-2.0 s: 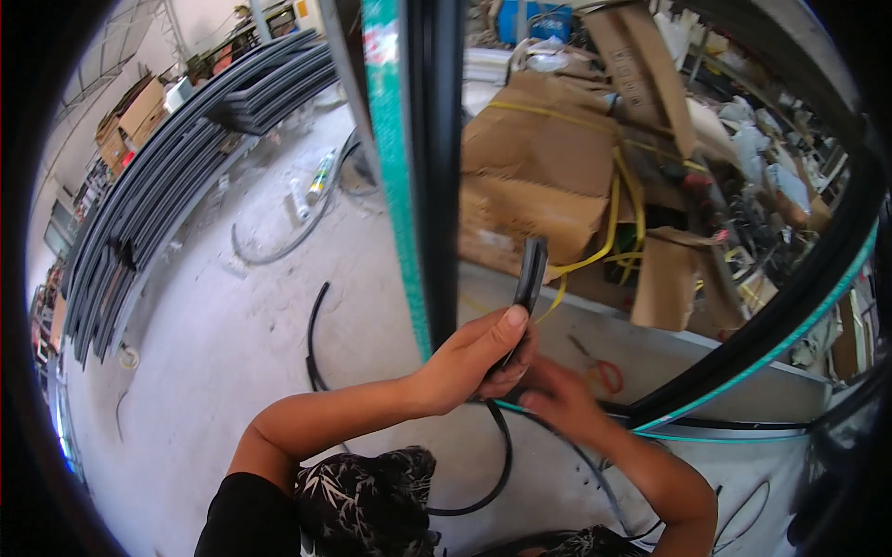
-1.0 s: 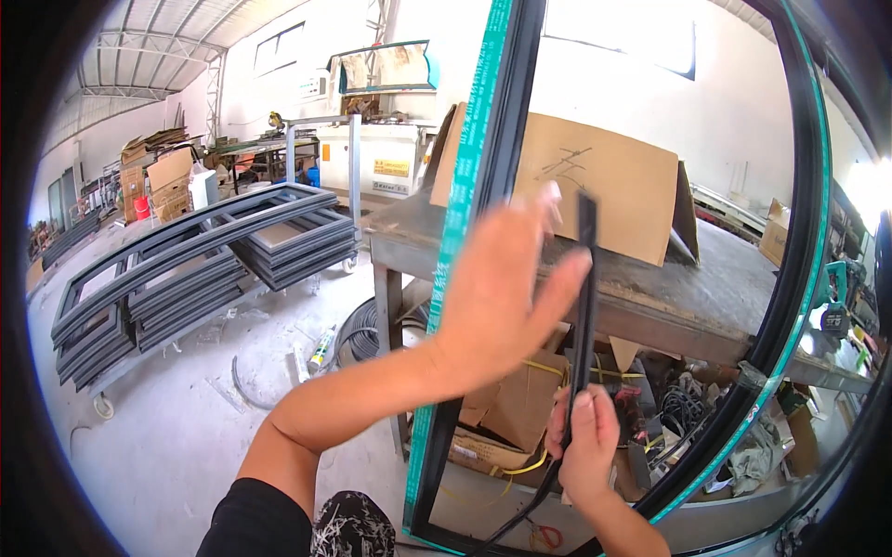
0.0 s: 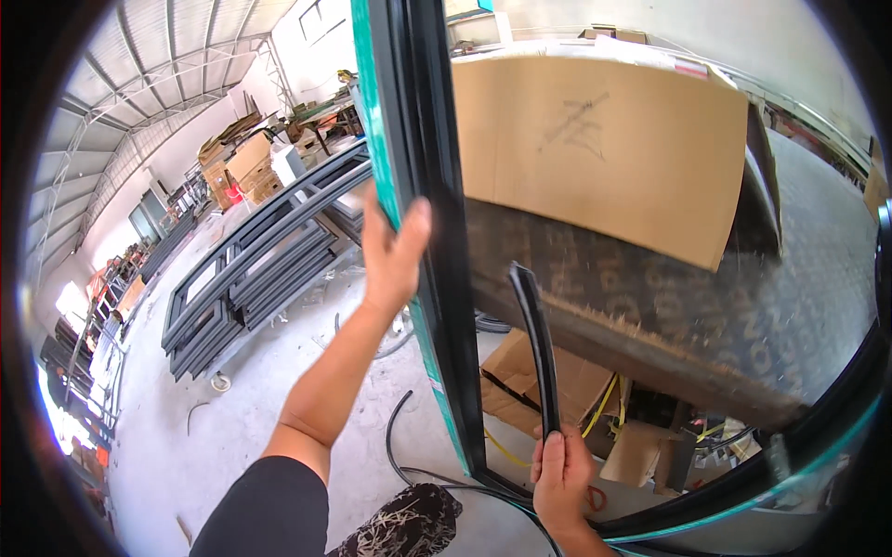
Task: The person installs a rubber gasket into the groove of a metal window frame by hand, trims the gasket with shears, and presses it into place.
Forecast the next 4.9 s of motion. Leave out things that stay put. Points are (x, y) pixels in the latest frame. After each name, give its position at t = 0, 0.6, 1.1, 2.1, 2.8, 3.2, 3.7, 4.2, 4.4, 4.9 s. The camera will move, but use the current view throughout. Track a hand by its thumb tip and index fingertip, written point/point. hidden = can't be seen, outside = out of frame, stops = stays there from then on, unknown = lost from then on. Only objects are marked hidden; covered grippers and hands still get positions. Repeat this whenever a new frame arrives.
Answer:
black rubber gasket strip: (549, 404) outside outside outside outside outside outside outside outside outside
left hand: (422, 206)/(398, 176) (345, 52)/(362, 51) unknown
right hand: (552, 435)/(542, 435) outside outside outside outside outside outside outside outside outside

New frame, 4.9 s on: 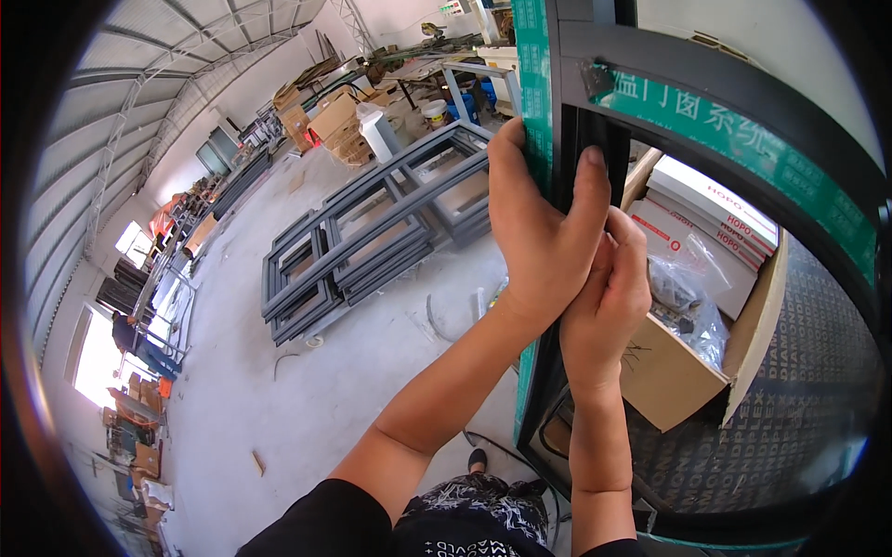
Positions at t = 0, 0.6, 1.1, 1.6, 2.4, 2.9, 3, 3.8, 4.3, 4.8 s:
black rubber gasket strip: (605, 237) (595, 252) (603, 262) (590, 258) (591, 277) (598, 298) (598, 302) (594, 302) (590, 275) (585, 245)
left hand: (584, 156)/(538, 128) (585, 161)/(538, 127) (582, 168)/(536, 129) (561, 187)/(524, 133) (576, 199)/(512, 128) (584, 196)/(518, 131) (585, 194)/(521, 131) (580, 199)/(513, 153) (581, 214)/(514, 170) (572, 205)/(527, 176)
right hand: (599, 234)/(607, 208) (601, 248)/(599, 207) (614, 272)/(606, 234) (589, 279)/(601, 240) (555, 309)/(576, 279) (576, 317)/(585, 268) (574, 313)/(580, 267) (557, 314)/(584, 272) (557, 303)/(582, 271) (564, 284)/(593, 246)

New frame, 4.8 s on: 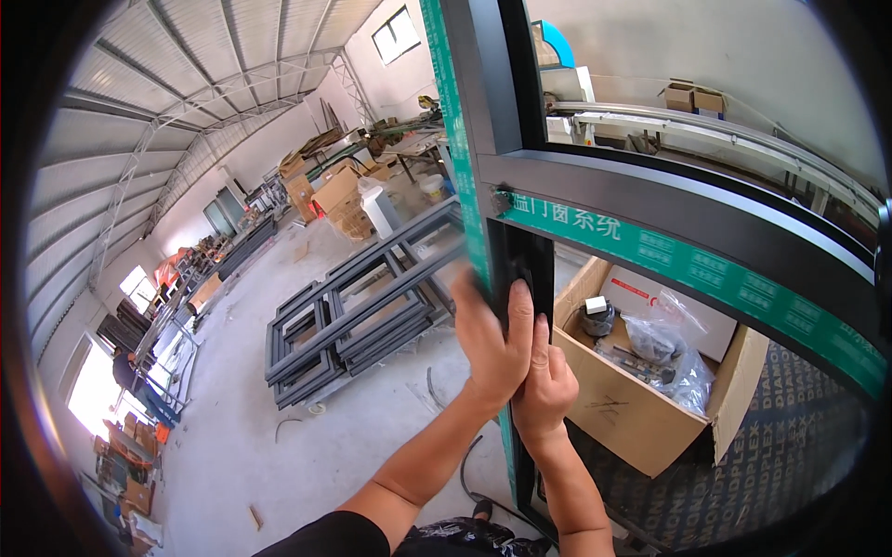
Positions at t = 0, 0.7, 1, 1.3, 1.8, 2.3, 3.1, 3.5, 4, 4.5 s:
black rubber gasket strip: (535, 317) (536, 304) (536, 291) (535, 315) (538, 345) (535, 351) (532, 360) (531, 369) (524, 382) (525, 376)
left hand: (517, 287)/(482, 265) (522, 296)/(498, 280) (524, 267)/(484, 238) (527, 250)/(479, 222) (520, 243)/(480, 225) (515, 258)/(486, 240) (513, 286)/(485, 262) (517, 299)/(490, 272) (518, 322)/(492, 303) (512, 333)/(475, 306)
right hand: (525, 351)/(543, 318) (526, 317)/(552, 279) (522, 322)/(546, 278) (543, 325)/(553, 282) (528, 276)/(519, 258) (526, 276)/(519, 257) (523, 300)/(518, 276) (521, 311)/(521, 283) (525, 347)/(515, 318) (521, 357)/(509, 331)

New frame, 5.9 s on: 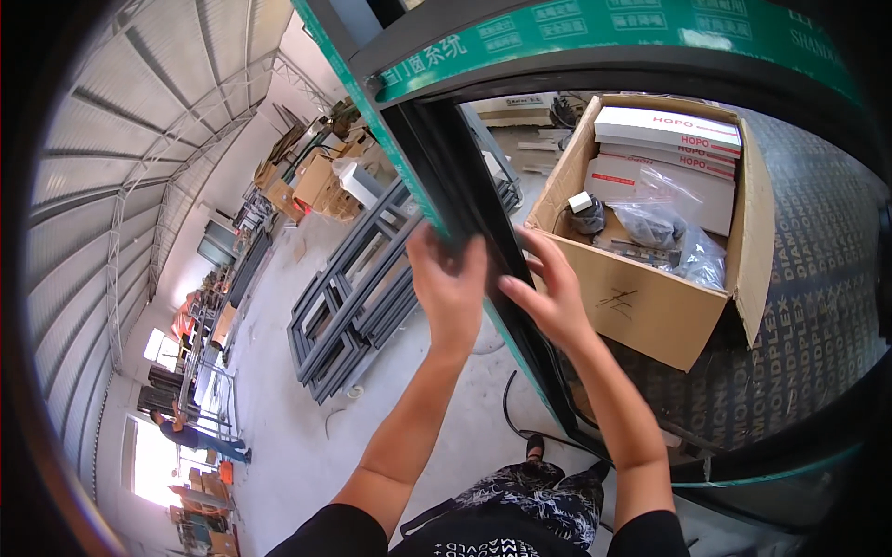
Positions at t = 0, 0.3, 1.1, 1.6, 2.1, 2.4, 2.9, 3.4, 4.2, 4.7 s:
black rubber gasket strip: (502, 290) (510, 302) (512, 304) (511, 299) (517, 303) (518, 304) (514, 314) (512, 309) (532, 332) (526, 335)
left hand: (480, 241)/(443, 222) (495, 271)/(460, 255) (498, 273)/(466, 257) (491, 268)/(458, 257) (495, 271)/(457, 261) (497, 276)/(462, 266) (490, 272)/(454, 257) (480, 237)/(424, 212) (510, 301)/(476, 279) (511, 308)/(481, 291)
right hand: (512, 271)/(521, 237) (521, 316)/(527, 297) (502, 290)/(497, 261) (499, 280)/(494, 254) (505, 284)/(499, 261) (506, 287)/(499, 265) (507, 304)/(502, 281) (510, 304)/(504, 279) (544, 331)/(551, 311) (522, 357)/(537, 344)

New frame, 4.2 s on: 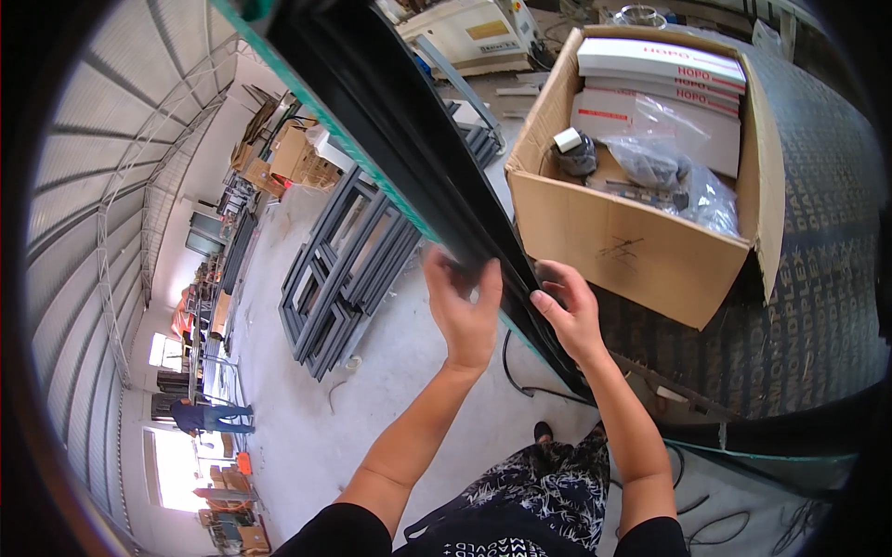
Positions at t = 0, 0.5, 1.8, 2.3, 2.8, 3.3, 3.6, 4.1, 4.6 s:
black rubber gasket strip: (521, 295) (515, 299) (515, 305) (503, 308) (493, 306) (511, 296) (522, 301) (521, 282) (519, 275)
left hand: (491, 260)/(447, 237) (493, 269)/(455, 252) (496, 296)/(456, 273) (490, 300)/(454, 283) (490, 299)/(454, 283) (507, 297)/(470, 279) (511, 290)/(470, 279) (506, 280)/(464, 273) (506, 274)/(466, 268)
right hand: (537, 292)/(543, 267) (513, 324)/(529, 308) (526, 326)/(534, 309) (516, 325)/(523, 310) (530, 320)/(554, 283) (513, 306)/(508, 268) (516, 302)/(508, 272) (516, 292)/(510, 270) (510, 280)/(507, 259)

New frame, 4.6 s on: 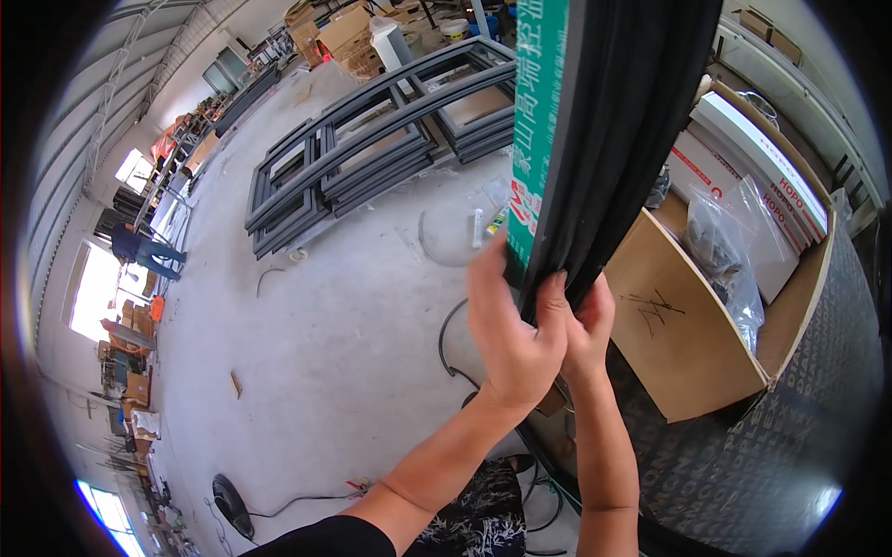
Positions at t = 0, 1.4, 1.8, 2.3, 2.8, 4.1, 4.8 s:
black rubber gasket strip: (564, 283) (560, 298) (549, 315) (542, 323) (543, 320) (528, 331) (521, 337)
left hand: (553, 274)/(509, 239) (554, 281)/(512, 238) (540, 295)/(508, 258) (540, 318)/(512, 287) (537, 314)/(501, 290) (527, 326)/(498, 304) (517, 331)/(488, 313)
right hand: (549, 282)/(555, 254) (543, 302)/(552, 260) (531, 325)/(542, 287) (536, 326)/(538, 298) (530, 323)/(530, 297) (522, 334)/(531, 294) (512, 341)/(524, 305)

